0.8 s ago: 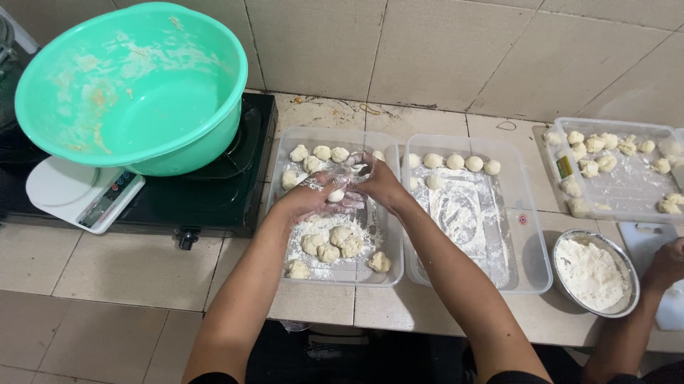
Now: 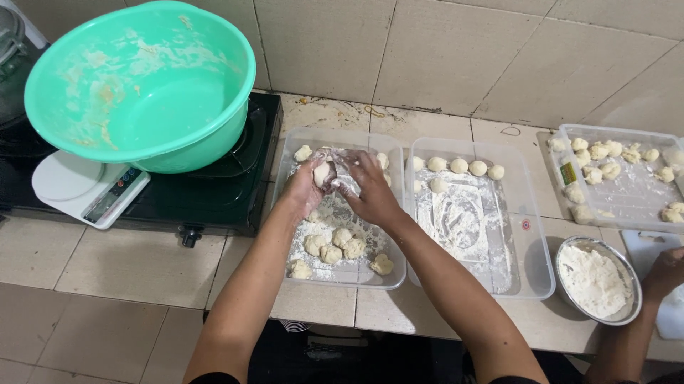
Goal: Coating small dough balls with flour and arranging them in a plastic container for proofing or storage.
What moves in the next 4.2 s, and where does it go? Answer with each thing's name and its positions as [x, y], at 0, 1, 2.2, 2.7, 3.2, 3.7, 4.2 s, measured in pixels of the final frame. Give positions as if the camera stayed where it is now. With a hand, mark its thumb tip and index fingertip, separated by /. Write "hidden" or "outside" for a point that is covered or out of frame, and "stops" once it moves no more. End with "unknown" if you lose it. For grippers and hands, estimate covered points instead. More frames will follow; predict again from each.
small floured dough ball: [322, 174] [331, 194] [326, 178] [324, 182] [335, 174] stops
left hand: [325, 160]/[332, 162] [334, 173]/[328, 167] [322, 164]/[329, 154] [328, 165]/[331, 156] [315, 146]/[338, 150] [322, 163]/[332, 174] [322, 162]/[338, 179]
right hand: [335, 185]/[338, 166] [335, 195]/[335, 189] [334, 184]/[329, 173] [336, 187]/[343, 168] [333, 185]/[335, 167] [338, 176]/[341, 162] [335, 180]/[329, 170]

